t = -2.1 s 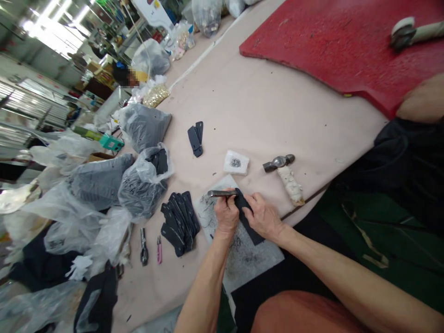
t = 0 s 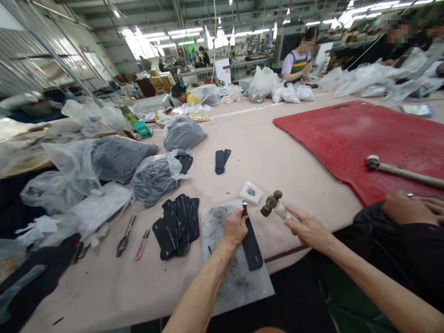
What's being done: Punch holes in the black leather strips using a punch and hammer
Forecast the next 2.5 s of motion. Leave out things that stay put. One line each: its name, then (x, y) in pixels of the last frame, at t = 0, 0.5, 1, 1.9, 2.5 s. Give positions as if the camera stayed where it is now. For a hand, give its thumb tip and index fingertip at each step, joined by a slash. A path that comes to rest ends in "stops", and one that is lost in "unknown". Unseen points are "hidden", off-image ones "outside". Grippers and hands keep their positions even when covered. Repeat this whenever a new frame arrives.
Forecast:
metal hole punch: (245, 209) (248, 206) (228, 205) (231, 223) (231, 223)
black leather strip: (251, 245) (249, 242) (249, 237) (253, 255) (263, 270)
left hand: (243, 216)/(247, 213) (243, 215)/(246, 214) (229, 213)/(229, 214) (235, 218)/(237, 226) (245, 230)/(244, 228)
right hand: (287, 218)/(282, 203) (252, 231)/(254, 231) (251, 230)/(255, 234) (251, 245)/(250, 238) (261, 250)/(255, 237)

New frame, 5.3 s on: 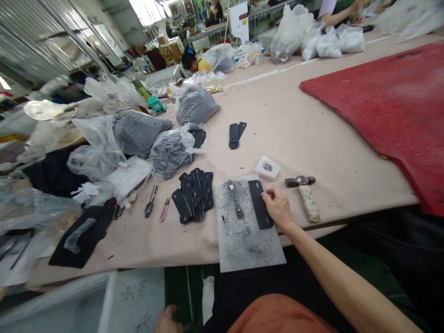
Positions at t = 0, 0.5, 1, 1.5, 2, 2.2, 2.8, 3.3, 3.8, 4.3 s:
metal hole punch: (235, 200) (235, 200) (251, 197) (273, 190) (288, 189) (289, 188) (301, 191) (303, 191) (303, 195) (306, 199)
black leather strip: (260, 204) (260, 204) (260, 201) (260, 201) (260, 190) stops
right hand: (264, 194)/(265, 195) (268, 214)/(269, 210) (267, 213)/(268, 210) (267, 220)/(268, 206) (266, 212)/(267, 202) (267, 215)/(266, 201) stops

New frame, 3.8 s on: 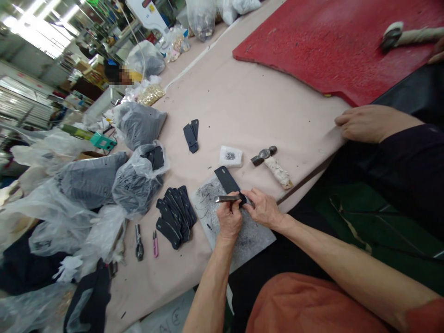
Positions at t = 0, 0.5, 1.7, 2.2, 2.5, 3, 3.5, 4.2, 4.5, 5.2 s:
metal hole punch: (228, 198) (227, 198) (232, 193) (233, 195) (234, 192) (234, 194) (233, 194) (232, 194) (230, 196) (199, 203)
ball-peen hammer with wrapped handle: (273, 166) (273, 166) (273, 167) (270, 166) (254, 150) (266, 119) (268, 157) (269, 169) (273, 173) (273, 173)
left hand: (236, 200)/(238, 195) (235, 200)/(237, 195) (238, 201)/(240, 202) (238, 201)/(240, 203) (238, 200)/(239, 202) (237, 200)/(238, 203) (238, 201)/(239, 204) (238, 200)/(239, 201) (234, 198)/(236, 197) (218, 213)/(213, 213)
right hand: (246, 205)/(241, 192) (246, 204)/(242, 192) (271, 177)/(275, 172) (269, 179)/(266, 169) (262, 192)/(245, 138) (259, 210)/(218, 139) unknown

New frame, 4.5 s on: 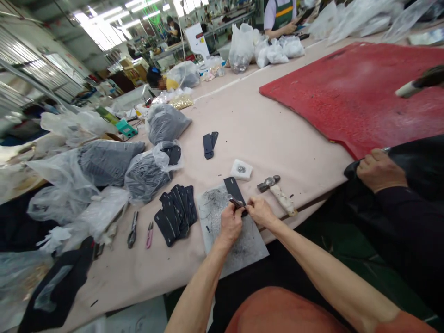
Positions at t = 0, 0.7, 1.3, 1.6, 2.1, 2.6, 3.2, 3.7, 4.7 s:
metal hole punch: (237, 203) (209, 203) (208, 213) stops
black leather strip: (234, 193) (237, 200) (235, 202) (234, 202) (235, 197) (242, 196) (263, 243) (243, 229) (219, 193)
left hand: (239, 207)/(241, 206) (222, 216)/(217, 216) (234, 220)/(231, 218) (228, 225)/(233, 222) (234, 226)/(238, 226) (183, 258)/(183, 257) (198, 268)/(203, 270) (214, 233)/(214, 236) (193, 212)/(196, 215)
right hand: (247, 207)/(246, 208) (249, 210)/(247, 209) (243, 223)/(244, 216) (239, 227)/(240, 217) (239, 227)/(238, 217) (248, 216)/(248, 208) (237, 221)/(242, 224) (250, 215)/(244, 216) (225, 191)/(229, 193)

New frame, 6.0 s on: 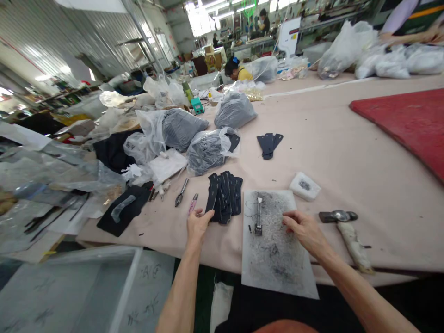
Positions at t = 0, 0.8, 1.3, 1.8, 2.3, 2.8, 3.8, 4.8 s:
metal hole punch: (259, 216) (259, 216) (259, 216) (259, 216) (259, 216) (262, 214) hidden (290, 194)
black leather strip: (212, 196) (301, 227) (301, 232) (297, 237) (293, 235) stops
left hand: (211, 210)/(202, 208) (286, 238)/(272, 228) (273, 220)/(270, 215) (285, 205)/(288, 204) (286, 200)/(288, 200) (264, 211)/(255, 216) unknown
right hand: (283, 218)/(281, 217) (321, 224)/(322, 224) (327, 232)/(326, 229) (311, 251)/(304, 234) (301, 248)/(302, 229) (297, 240)/(303, 225) (295, 239)/(301, 237) (296, 240)/(301, 236)

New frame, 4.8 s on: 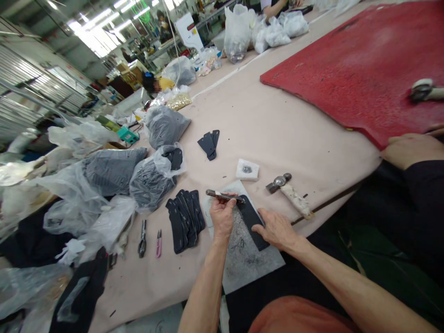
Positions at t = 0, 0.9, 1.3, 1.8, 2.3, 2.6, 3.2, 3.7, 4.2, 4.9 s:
metal hole punch: (225, 195) (229, 201) (232, 200) (238, 194) (235, 194) (240, 192) (240, 192) (238, 194) stops
ball-peen hammer with wrapped handle: (289, 192) (289, 192) (289, 192) (289, 192) (289, 192) (289, 192) (289, 192) (289, 192) (288, 193) (279, 172)
left hand: (234, 199)/(228, 196) (237, 201)/(238, 199) (239, 201)/(239, 199) (241, 199)/(243, 197) (240, 199)/(242, 197) (241, 199)/(243, 197) (243, 199)/(245, 199) (242, 199)/(244, 201) stops
right hand: (255, 226)/(260, 219) (255, 226)/(260, 218) (255, 226)/(260, 219) (256, 226)/(260, 219) (256, 226)/(258, 214) (256, 226)/(257, 214) (256, 227)/(257, 214) (269, 210)/(272, 201) (288, 207)/(287, 197) (281, 187)/(277, 169)

